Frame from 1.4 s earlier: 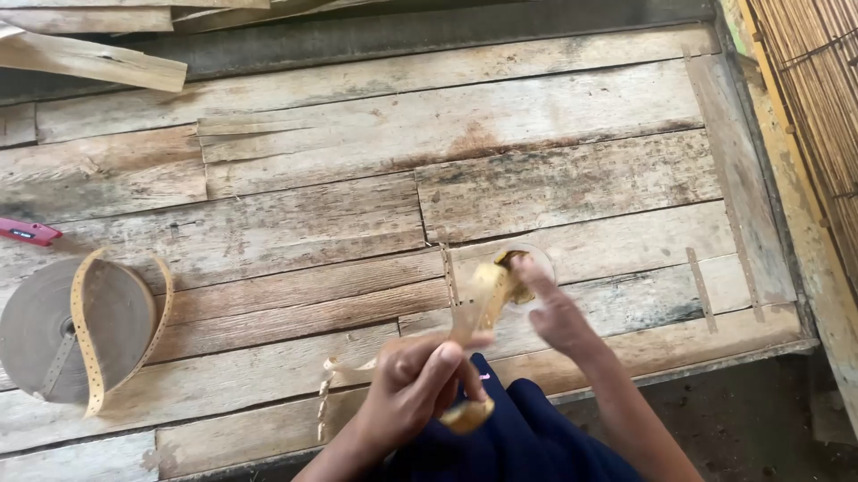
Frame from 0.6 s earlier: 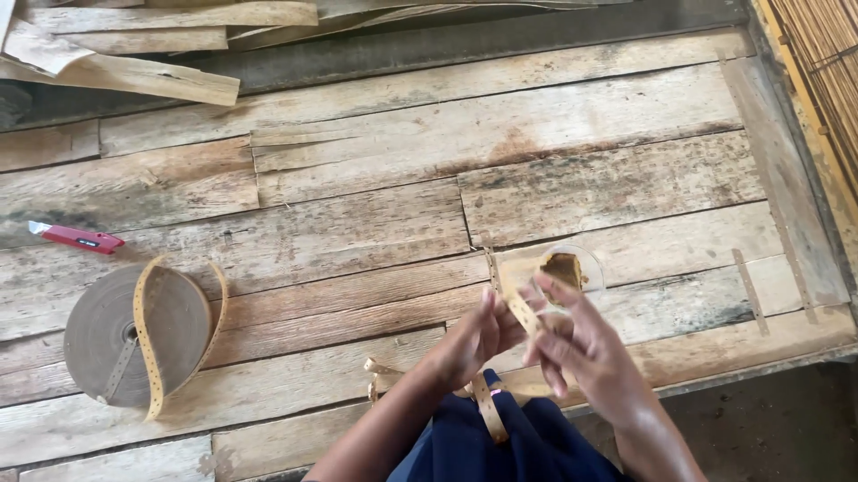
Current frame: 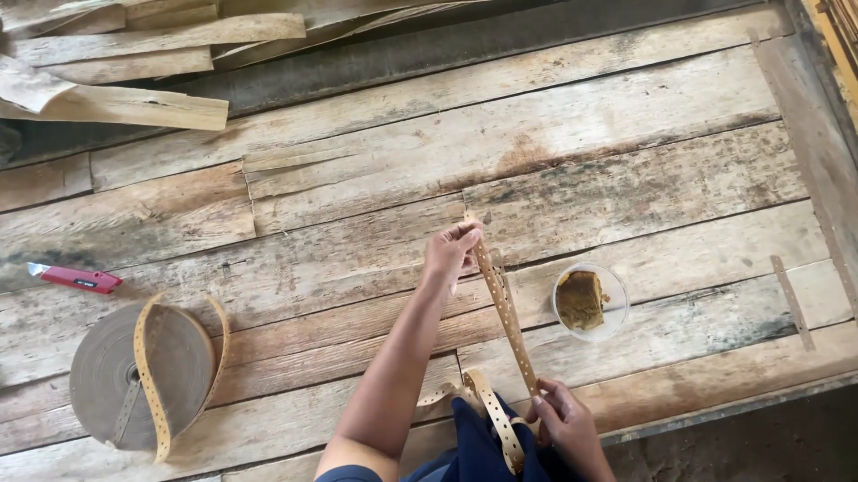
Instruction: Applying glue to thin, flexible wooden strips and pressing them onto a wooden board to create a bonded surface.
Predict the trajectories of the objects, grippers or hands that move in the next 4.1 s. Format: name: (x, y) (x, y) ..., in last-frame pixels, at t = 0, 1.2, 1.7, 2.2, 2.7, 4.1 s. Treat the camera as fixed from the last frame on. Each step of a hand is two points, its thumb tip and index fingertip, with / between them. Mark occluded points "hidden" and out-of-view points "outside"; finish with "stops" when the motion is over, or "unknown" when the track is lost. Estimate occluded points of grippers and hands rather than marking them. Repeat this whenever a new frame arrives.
perforated brown paper tape strip: (507, 315) (485, 271) (486, 281) (486, 293) (487, 297) (492, 309)
left hand: (476, 235)/(476, 232) (460, 180)/(445, 164) (467, 202)/(465, 177) (471, 212)/(466, 176) (472, 228)/(475, 187) (485, 260)/(485, 233)
right hand: (536, 400)/(533, 384) (504, 343)/(502, 343) (501, 337)/(500, 345) (500, 341)/(500, 348) (496, 340)/(497, 348) (497, 337)/(493, 342)

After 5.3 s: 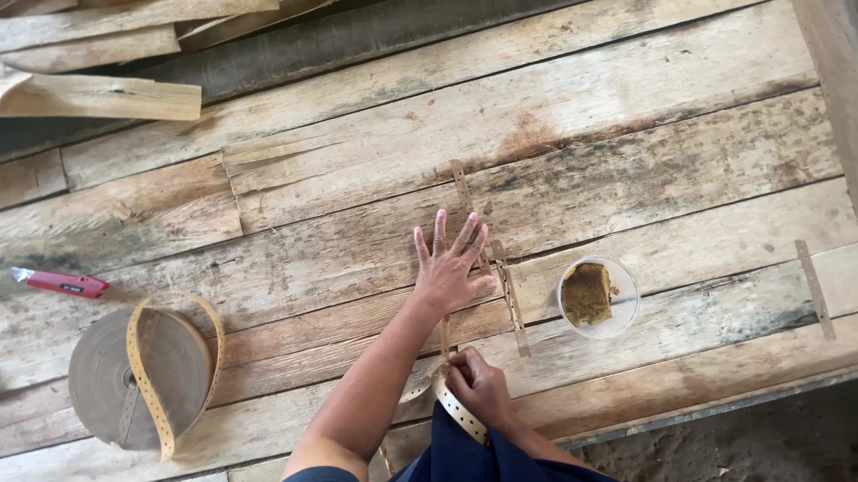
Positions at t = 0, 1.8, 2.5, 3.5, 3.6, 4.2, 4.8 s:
perforated brown paper tape strip: (448, 375) hidden (603, 307) (620, 74) (594, 74) (548, 100) (555, 105)
left hand: (497, 281)/(486, 226) (500, 133)/(487, 90) (614, 332)/(617, 321) (624, 71)/(607, 39) (573, 92)/(532, 36) (536, 95)/(536, 57) (539, 87)/(542, 60)

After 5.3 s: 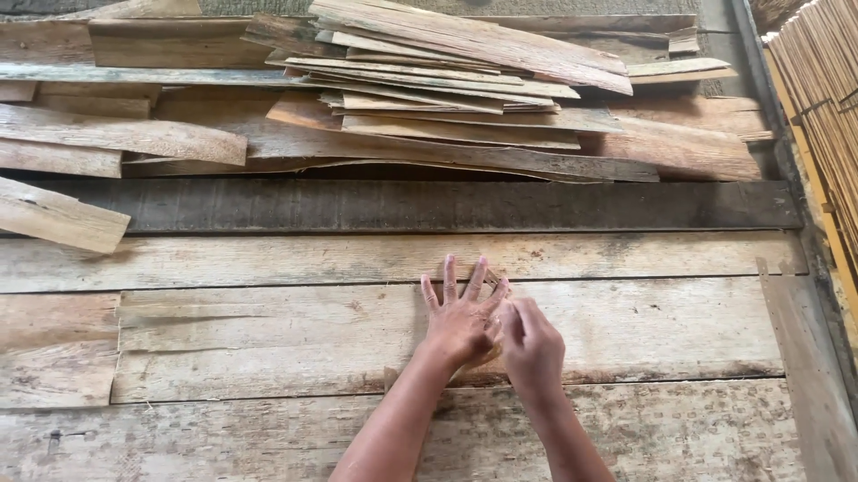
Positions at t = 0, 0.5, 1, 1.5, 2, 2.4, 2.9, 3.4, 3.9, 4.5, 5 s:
perforated brown paper tape strip: (485, 356) (518, 438) outside outside outside outside outside outside outside outside outside
left hand: (498, 324)/(507, 287) (503, 339)/(514, 311) outside outside outside outside outside outside outside outside outside
right hand: (504, 311)/(500, 315) (533, 438)/(524, 423) outside outside outside outside outside outside outside outside outside

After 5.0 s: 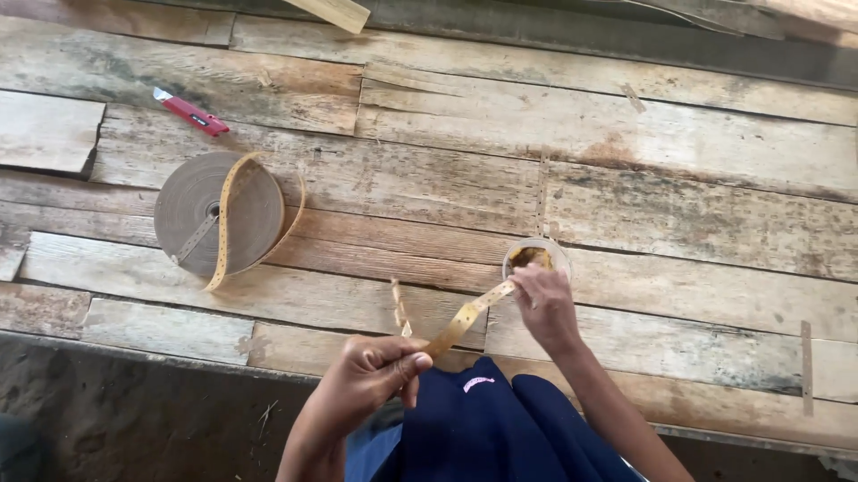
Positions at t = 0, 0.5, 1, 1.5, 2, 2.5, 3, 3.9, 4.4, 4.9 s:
perforated brown paper tape strip: (463, 319) (424, 365) (470, 364) (482, 352) (486, 339) (484, 343) (483, 347) (481, 355) (482, 365) (482, 369)
left hand: (427, 365)/(437, 350) (387, 331)/(398, 316) (475, 321)/(482, 318) (487, 292)/(484, 262) (487, 282)/(485, 280) (491, 282)/(486, 282) (485, 293)/(493, 285) (492, 306)/(501, 282) (487, 311)/(501, 282) (493, 324)/(498, 281)
right hand: (517, 289)/(513, 276) (569, 340)/(531, 310) (467, 392)/(476, 373) (480, 391)/(475, 399) (486, 376)/(481, 382) (479, 382)/(475, 390) (481, 386)/(476, 396) (476, 399)/(469, 411) stops

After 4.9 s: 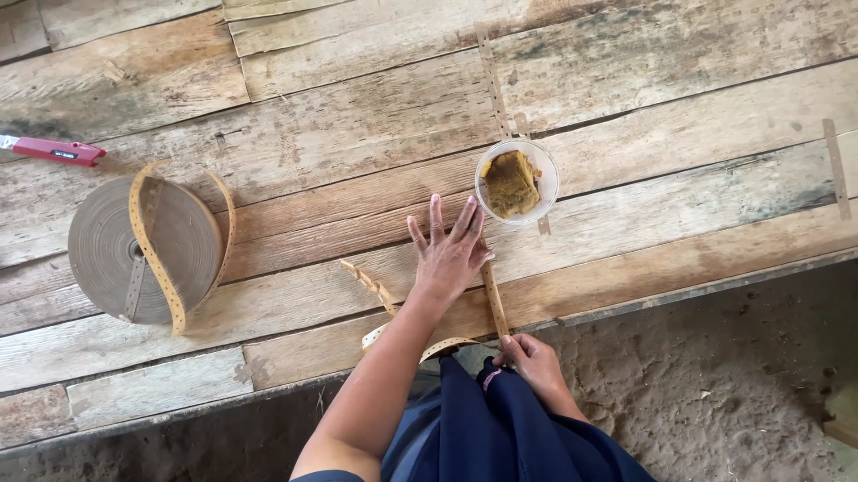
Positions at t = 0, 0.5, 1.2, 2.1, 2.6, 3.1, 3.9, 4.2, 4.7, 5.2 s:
perforated brown paper tape strip: (496, 305) (497, 309) (501, 317) (501, 322) (495, 328) (489, 336) (532, 350) (526, 339) (536, 335) (576, 319)
clear plastic cup with yellow sponge: (516, 181) (516, 181) (516, 181) (516, 181) (516, 181) (522, 181) (568, 176) stops
left hand: (492, 255)/(482, 207) (492, 263)/(494, 226) (499, 276)/(489, 231) (509, 306)/(495, 248) (509, 303)/(495, 246) (500, 205)/(465, 167) (513, 200)/(502, 166) (502, 172)/(491, 138) (507, 211)/(482, 173) (557, 339)/(564, 294)
right hand: (504, 336)/(499, 353) (504, 337)/(499, 353) (506, 339)/(501, 355) (504, 339)/(498, 352) (488, 342)/(500, 359) (498, 354)/(504, 367) (554, 359)/(556, 373) (564, 350)/(563, 366) (569, 350)/(565, 364) (593, 324)/(580, 330)

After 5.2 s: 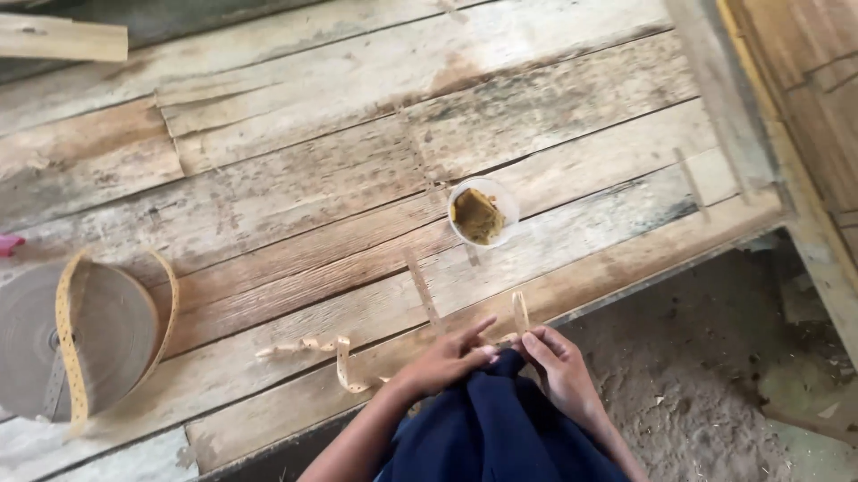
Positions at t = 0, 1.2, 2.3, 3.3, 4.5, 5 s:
perforated brown paper tape strip: (509, 335) (494, 311) (280, 302) (312, 166) (370, 219) (280, 280)
clear plastic cup with yellow sponge: (483, 213) (483, 213) (483, 213) (286, 266) (273, 275) (273, 275)
left hand: (493, 355)/(496, 314) (428, 394)/(437, 373) (186, 403)/(211, 372) (262, 294)/(245, 230) (231, 332)/(233, 348) (250, 314)/(256, 322)
right hand: (525, 336)/(515, 344) (519, 220)/(530, 218) (386, 199)/(377, 192) (325, 177)/(320, 163) (512, 144)/(517, 130) (497, 166)/(490, 143)

